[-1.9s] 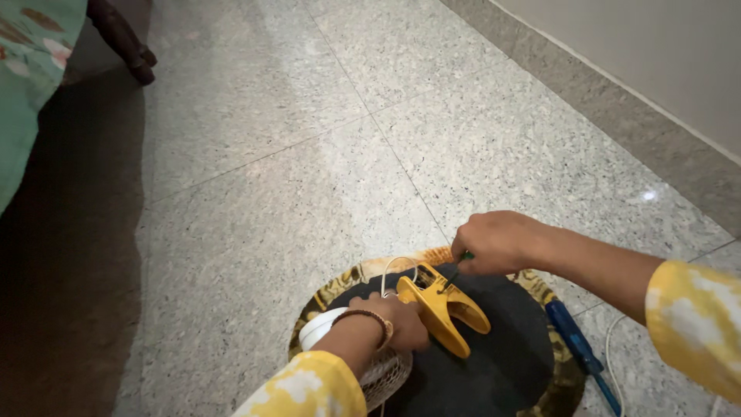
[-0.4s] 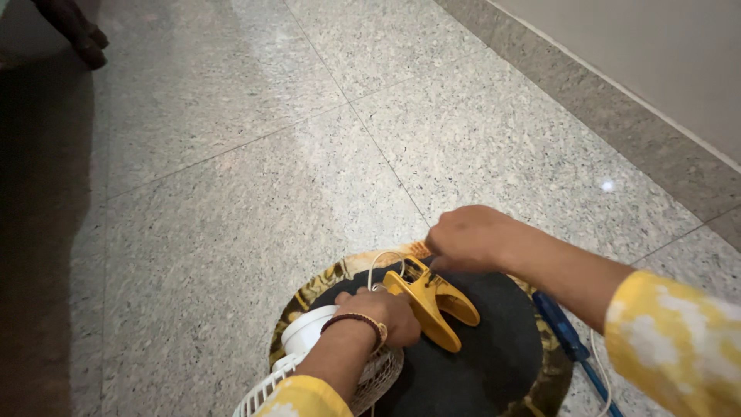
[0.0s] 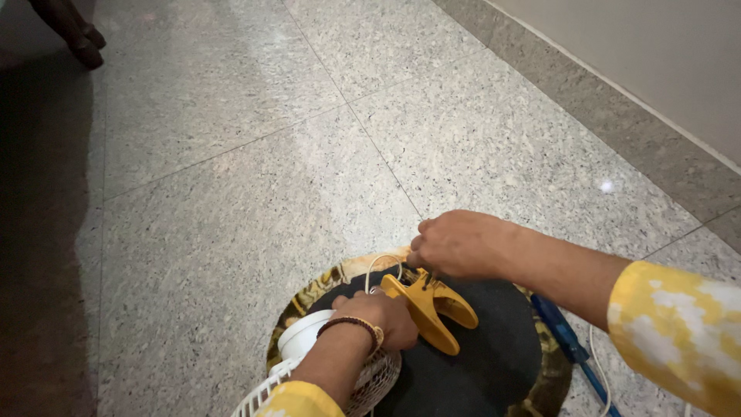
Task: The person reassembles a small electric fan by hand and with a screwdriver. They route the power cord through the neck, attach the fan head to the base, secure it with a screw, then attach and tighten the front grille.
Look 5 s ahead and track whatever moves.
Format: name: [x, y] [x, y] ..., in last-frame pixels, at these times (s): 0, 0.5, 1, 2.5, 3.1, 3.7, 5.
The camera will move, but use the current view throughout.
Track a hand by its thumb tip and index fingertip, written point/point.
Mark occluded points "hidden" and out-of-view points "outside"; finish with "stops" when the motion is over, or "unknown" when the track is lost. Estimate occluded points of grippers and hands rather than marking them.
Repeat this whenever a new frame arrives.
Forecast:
small white fan with yellow clip base: [376, 359] [377, 357] [377, 361] [377, 360] [377, 360] [375, 363] [344, 328]
small green screwdriver: [432, 278] [430, 277] [427, 275] [431, 273] [432, 271] [433, 269] [485, 321]
left hand: [401, 333]/[399, 313] [402, 329]/[403, 308] [401, 328]/[399, 313] [405, 333]/[401, 312] [401, 331]/[400, 310] [400, 339]/[399, 310] [418, 273]/[416, 288]
right hand: [422, 262]/[424, 260] [427, 275]/[431, 255] [425, 260]/[429, 255] [434, 262]/[431, 258] [444, 266]/[427, 263] [435, 264]/[448, 257] [471, 335]/[467, 333]

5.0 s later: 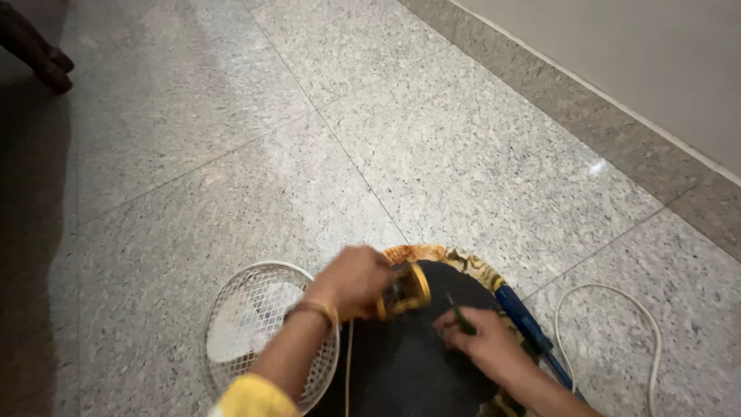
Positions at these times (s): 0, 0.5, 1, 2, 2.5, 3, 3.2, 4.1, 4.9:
small white fan with yellow clip base: [318, 336] [335, 306] [339, 309] [339, 322] [345, 351] [348, 364] [348, 365] [355, 371] [355, 370]
small green screwdriver: [462, 319] [428, 284] [423, 284] [438, 301] [454, 279] [444, 290] [439, 293] [433, 279] [436, 279]
left hand: [389, 277]/[389, 291] [376, 239]/[378, 258] [380, 238]/[380, 256] [388, 254]/[386, 263] [431, 321]/[409, 295] [439, 341]/[413, 311] [440, 338]/[414, 305] [452, 349]/[423, 316] [452, 345]/[424, 315]
right hand: [449, 334]/[446, 332] [404, 288]/[409, 282] [405, 281]/[410, 280] [427, 307]/[434, 297] [476, 298]/[458, 285] [447, 290]/[449, 281] [445, 292]/[446, 285] [431, 285]/[428, 279] [431, 284]/[424, 270]

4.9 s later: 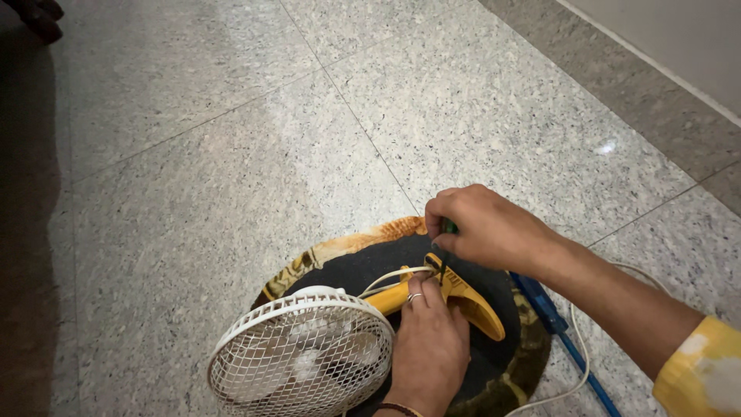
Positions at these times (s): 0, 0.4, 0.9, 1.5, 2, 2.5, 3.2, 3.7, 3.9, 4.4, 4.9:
small white fan with yellow clip base: [357, 331] [357, 331] [358, 330] [358, 332] [355, 332] [346, 334] [364, 337] [327, 320] [321, 320] [322, 322] [355, 337]
small green screwdriver: [448, 241] [448, 241] [447, 242] [451, 251] hidden hidden [456, 275] [451, 270] [451, 270] [454, 268] [462, 290]
left hand: [459, 310]/[431, 278] [458, 311]/[430, 278] [459, 313]/[432, 280] [463, 320]/[440, 285] [470, 336]/[440, 287] [436, 295]/[430, 285] [398, 263]/[393, 268] [403, 281]/[398, 271] [406, 280]/[401, 279] [441, 349]/[405, 307] [458, 355]/[420, 268]
right hand: [442, 246]/[434, 231] [443, 247]/[436, 235] [442, 243]/[432, 231] [463, 253]/[442, 247] [461, 257]/[467, 254] [465, 258]/[445, 251] [470, 264]/[473, 259] [462, 257]/[468, 250] [460, 257]/[463, 246] [472, 272]/[452, 254] [479, 279]/[480, 279]

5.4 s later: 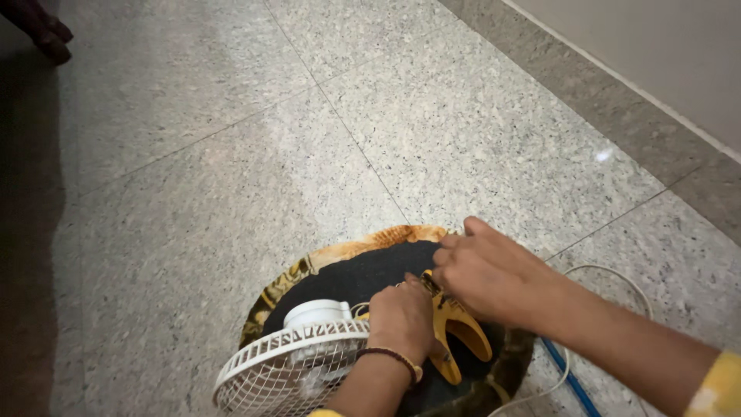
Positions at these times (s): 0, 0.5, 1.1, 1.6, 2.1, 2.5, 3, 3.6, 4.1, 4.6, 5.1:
small white fan with yellow clip base: [344, 341] [343, 337] [340, 342] [333, 335] [321, 316] stops
left hand: [442, 358]/[405, 274] [444, 357]/[406, 286] [441, 365]/[409, 297] [435, 337]/[405, 276] [415, 330]/[390, 275] [411, 334]/[388, 274] stops
right hand: [455, 282]/[457, 287] [454, 287]/[446, 282] [464, 298]/[450, 289] [455, 309]/[422, 278] [434, 264]/[426, 254] [428, 270]/[438, 258] [430, 273]/[439, 269] [431, 270]/[421, 268] [436, 268]/[425, 256] [415, 266]/[414, 261] [432, 268]/[425, 250]

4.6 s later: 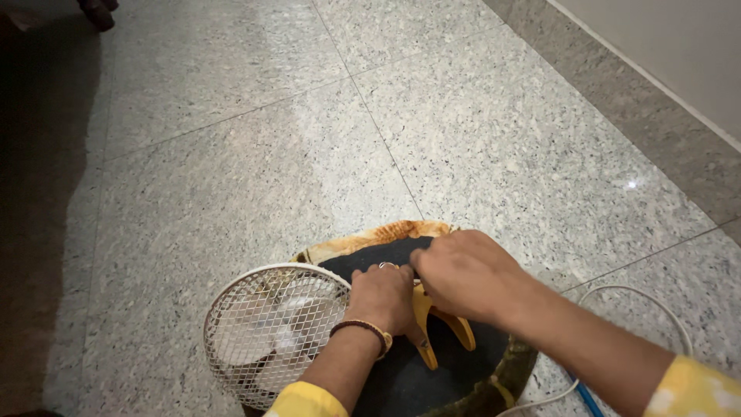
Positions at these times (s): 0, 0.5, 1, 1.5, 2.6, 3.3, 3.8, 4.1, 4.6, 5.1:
small white fan with yellow clip base: [326, 315] [327, 317] [325, 317] [324, 318] [314, 313] [336, 306] [331, 300] [301, 263] [374, 225] [386, 231]
small green screwdriver: [441, 277] [441, 274] hidden hidden [490, 242] [477, 250] [480, 260] [482, 266] [485, 276] hidden
left hand: [421, 349]/[403, 287] [420, 350]/[403, 286] [420, 351]/[402, 280] [419, 351]/[400, 287] [412, 278]/[402, 277] [225, 257]/[247, 278] [234, 335]/[224, 330] [232, 221]/[202, 212] [406, 176]/[362, 109] [430, 167]/[374, 113]
right hand: [433, 277]/[432, 272] [451, 282]/[445, 262] [418, 270]/[449, 257] [434, 257]/[456, 262] [507, 200]/[502, 217] [477, 254]/[462, 257] [450, 299]/[459, 286] [431, 328]/[430, 312] [456, 285]/[463, 283] [378, 322]/[383, 322]

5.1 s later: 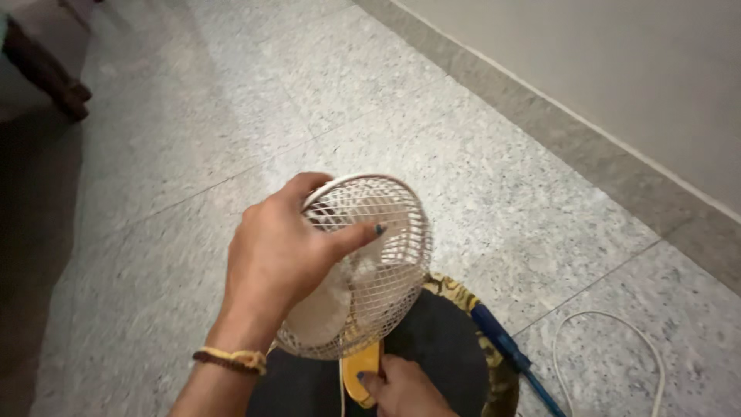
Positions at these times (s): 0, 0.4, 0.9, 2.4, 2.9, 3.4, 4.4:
small white fan with yellow clip base: [357, 283] [344, 283] [364, 290] [377, 345] [363, 356] [310, 371] [255, 403]
small green screwdriver: hidden hidden hidden [538, 252] [502, 260] hidden hidden
left hand: [375, 231]/[324, 185] [336, 241]/[298, 190] [363, 266]/[344, 197] [393, 401]/[366, 278] outside/[359, 318] outside/[265, 388] outside/[151, 372]
right hand: [359, 374]/[365, 373] [389, 360]/[400, 376] [395, 359]/[408, 369] [487, 259]/[496, 275] [450, 265]/[463, 287] [406, 358]/[394, 297] outside/[283, 356]

